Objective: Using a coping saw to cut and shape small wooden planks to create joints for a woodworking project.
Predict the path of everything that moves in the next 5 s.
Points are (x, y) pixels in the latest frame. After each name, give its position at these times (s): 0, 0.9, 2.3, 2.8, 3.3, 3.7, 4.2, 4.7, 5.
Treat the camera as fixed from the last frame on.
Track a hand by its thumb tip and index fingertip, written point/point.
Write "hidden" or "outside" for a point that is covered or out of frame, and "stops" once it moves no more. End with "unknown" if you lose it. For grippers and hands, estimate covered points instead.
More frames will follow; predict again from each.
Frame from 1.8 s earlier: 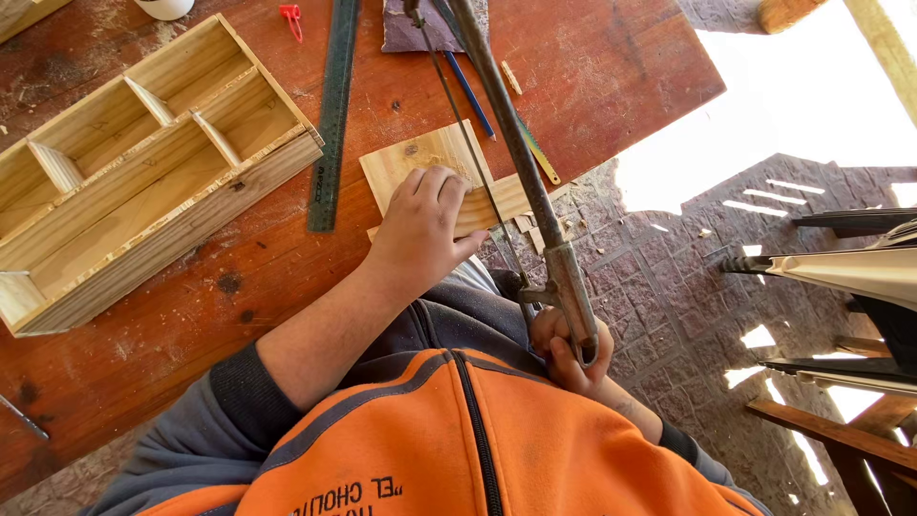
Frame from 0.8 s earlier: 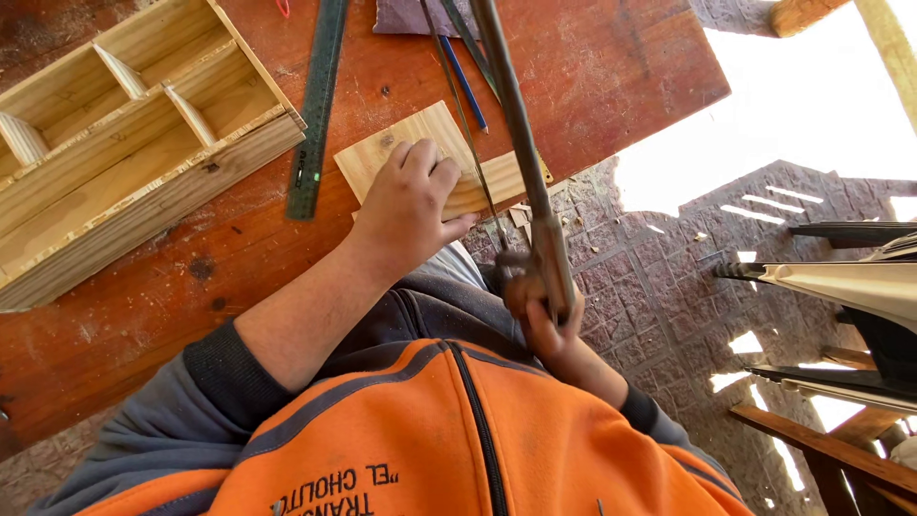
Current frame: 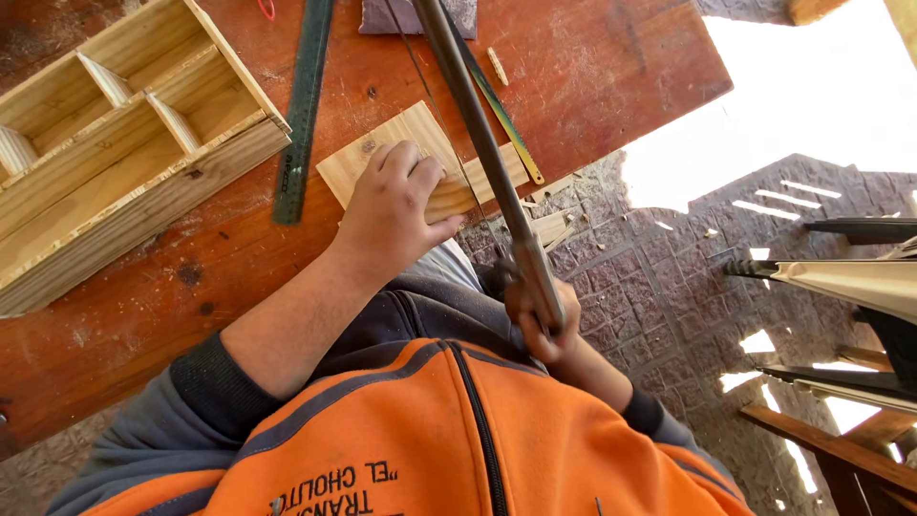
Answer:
metal-framed hacksaw: (494, 172) (515, 152) (496, 157) (495, 172) (501, 181) (503, 169) (519, 154) (566, 160) (568, 157)
narrow pine plank: (456, 189) (452, 189) (437, 178) (445, 172) (449, 188) (452, 194) (460, 168) (456, 199) (452, 147)
left hand: (458, 222)/(438, 180) (461, 223)/(438, 180) (447, 209)/(423, 166) (447, 206)/(425, 166) (455, 217)/(433, 178) (462, 220)/(438, 183) (459, 190)/(439, 184) (449, 233)/(452, 181) (439, 187)/(452, 182)
right hand: (523, 321)/(521, 325) (516, 292)/(513, 308) (539, 322)/(539, 331) (531, 327)/(525, 328) (536, 340)/(538, 347) (529, 332)/(531, 333) (524, 312)/(527, 315) (551, 330)/(557, 331) (551, 343)/(552, 337)

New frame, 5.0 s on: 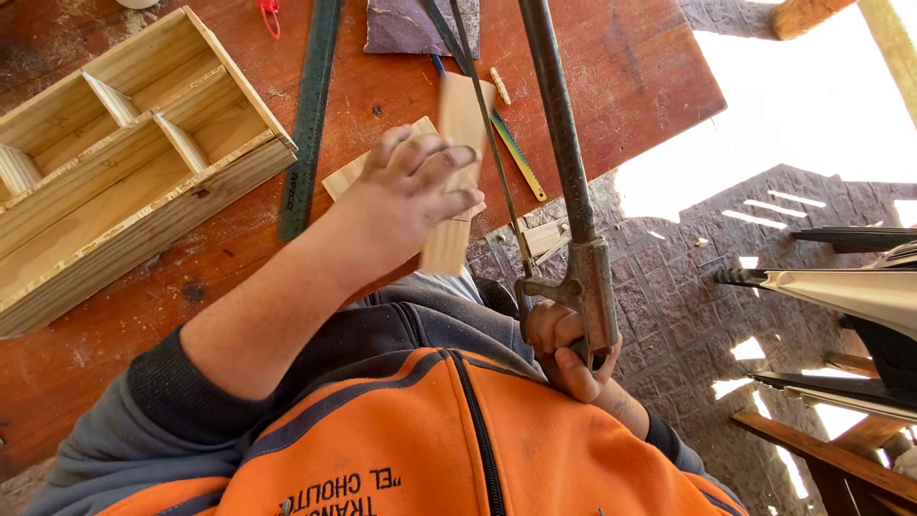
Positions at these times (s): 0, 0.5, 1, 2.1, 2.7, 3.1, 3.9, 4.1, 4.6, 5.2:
metal-framed hacksaw: (572, 179) (526, 187) (468, 196) (465, 188) (485, 215) (490, 213) (487, 215) (489, 193) (492, 195) (483, 194)
narrow pine plank: (458, 169) (461, 174) (473, 209) (464, 211) (464, 208) (464, 204) (463, 201) (460, 195) (459, 180) (454, 170)
left hand: (445, 208)/(458, 203) (419, 231)/(425, 189) (441, 262)/(434, 229) (445, 247)/(428, 222) (448, 246)/(432, 224) (451, 242)/(433, 222) (451, 242)/(432, 219) (446, 236)/(426, 215) (431, 227)/(419, 213) (424, 209)/(415, 208)
right hand: (556, 362)/(556, 356) (534, 356)/(537, 355) (517, 362)/(519, 361) (509, 340)/(508, 342) (502, 324)/(496, 327) (500, 328)/(494, 334) (515, 345)/(520, 346) (504, 325)/(504, 329) (522, 344)/(522, 352) (542, 348)/(546, 361)

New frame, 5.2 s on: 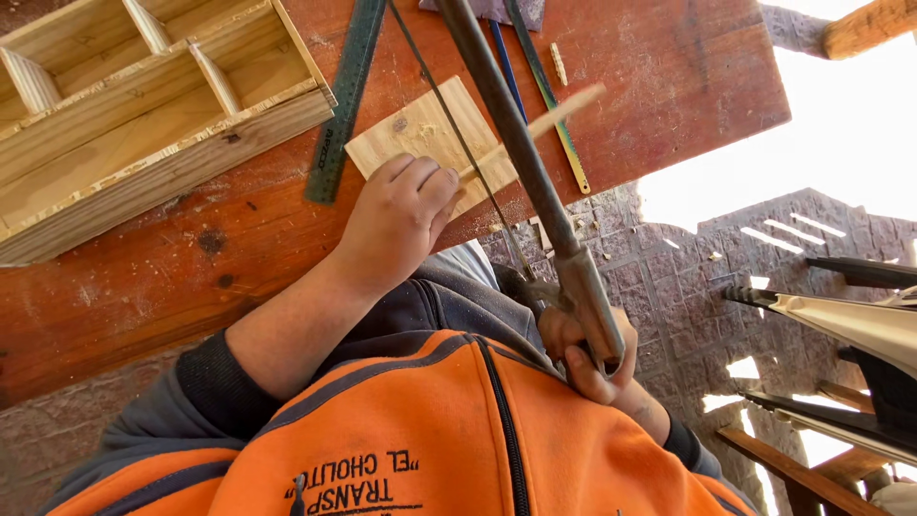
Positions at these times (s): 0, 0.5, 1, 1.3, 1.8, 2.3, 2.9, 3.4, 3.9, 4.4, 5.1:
metal-framed hacksaw: (533, 179) (577, 181) (616, 94) (647, 55) (640, 73) stops
narrow pine plank: (502, 149) (469, 152) (483, 143) (493, 142) (495, 142) (492, 138) (483, 151) (496, 153) (487, 153) stops
loose green-yellow saw blade: (540, 80) (540, 80) (540, 80) (540, 80) (540, 80) (538, 26) (575, 44) (433, 80) (426, 93) (418, 96) (406, 79)
left hand: (464, 187)/(454, 184) (439, 158)/(434, 175) (452, 205)/(438, 144) (448, 192)/(439, 162) (442, 194)/(443, 154) (442, 193)/(456, 148) (448, 200)/(434, 143) (457, 213)/(432, 161) (459, 211)/(431, 162) (457, 208)/(430, 162) (467, 211)/(434, 169)
right hand: (571, 349)/(571, 363) (599, 370)/(573, 350) (616, 177)/(644, 175) (625, 136)/(677, 140) (576, 165)/(597, 150) (617, 173)/(615, 167) (582, 205)/(577, 201) (496, 234)/(483, 196) (497, 242)/(489, 207) (502, 242)/(488, 209) (489, 221)/(477, 184)

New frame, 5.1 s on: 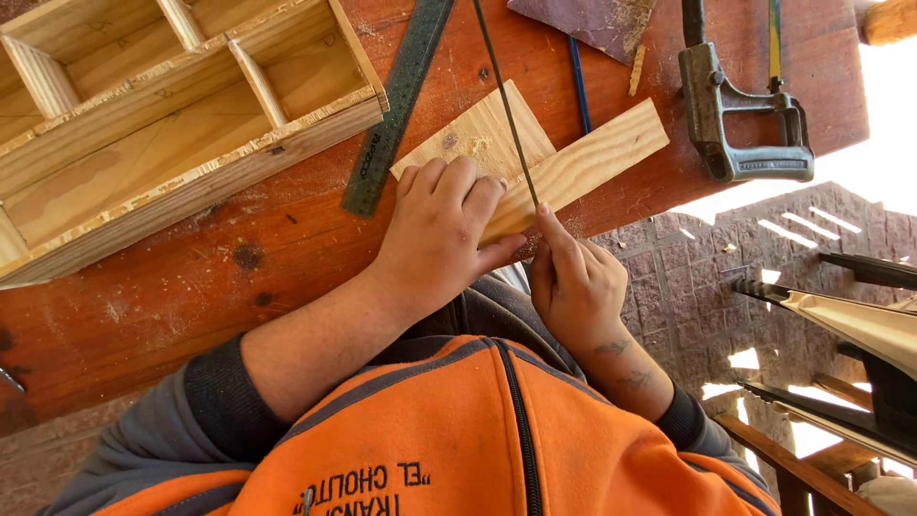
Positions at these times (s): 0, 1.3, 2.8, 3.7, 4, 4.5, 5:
loose green-yellow saw blade: (507, 112) (505, 131) (509, 129) (562, 118) (504, 128) (738, 155) (707, 142)
left hand: (529, 234)/(497, 188) (523, 236)/(499, 188) (528, 234)/(500, 191) (518, 215)/(489, 171) (505, 222)/(485, 164) (508, 219)/(497, 174) (515, 230)/(491, 161)
right hand: (547, 242)/(540, 204) (570, 264)/(552, 224) (568, 266)/(549, 228) (593, 254)/(589, 199) (561, 265)/(551, 218) (622, 292)/(625, 265) (621, 243)/(625, 187)

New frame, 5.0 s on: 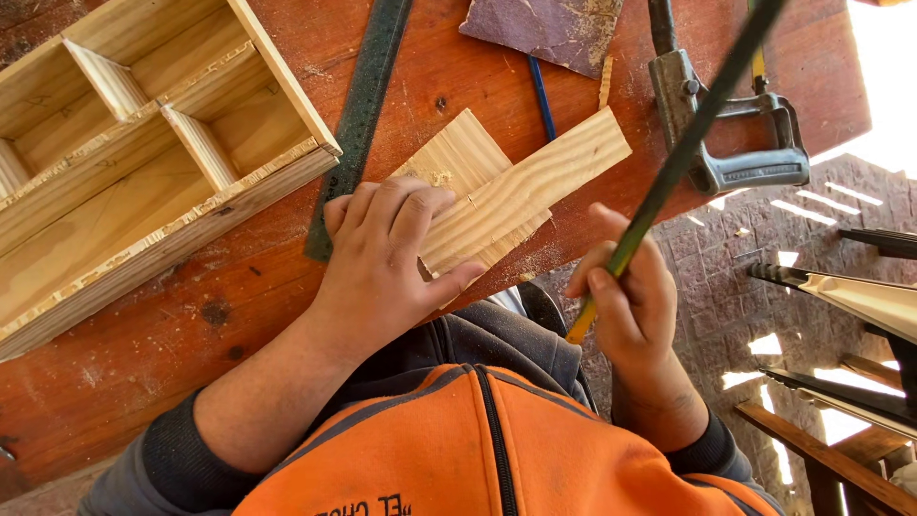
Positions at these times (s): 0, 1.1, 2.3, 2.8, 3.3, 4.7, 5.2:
loose green-yellow saw blade: (681, 158) (519, 244) (494, 236) (486, 223) (476, 204) (544, 278) (478, 218)
left hand: (483, 267)/(448, 200) (467, 256)/(458, 203) (471, 250)/(452, 197) stops
right hand: (597, 271)/(597, 212) (542, 300)/(536, 235) (524, 303)/(497, 244) (514, 288)/(488, 228) (506, 273)/(479, 208) (567, 340)/(550, 285) (512, 281)/(486, 227)

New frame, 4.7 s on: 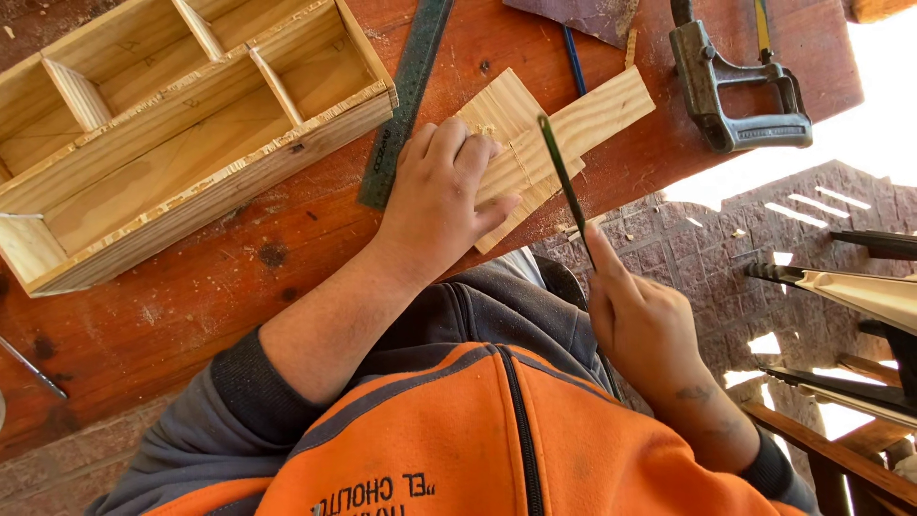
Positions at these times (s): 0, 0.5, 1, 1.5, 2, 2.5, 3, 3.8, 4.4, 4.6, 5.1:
loose green-yellow saw blade: (580, 222) (521, 165) (527, 145) (510, 138) (525, 167) (572, 222) (523, 159) (526, 167) (520, 159) (548, 202) (539, 188)
right hand: (601, 281)/(587, 226) (551, 226)/(530, 171) (550, 213)/(534, 145) (538, 208)/(517, 143) (551, 236)/(530, 178) (591, 283)/(578, 225) (548, 219)/(530, 168) (556, 234)/(532, 181) (548, 224)/(525, 169) (576, 259)/(555, 208) (568, 244)/(545, 194)

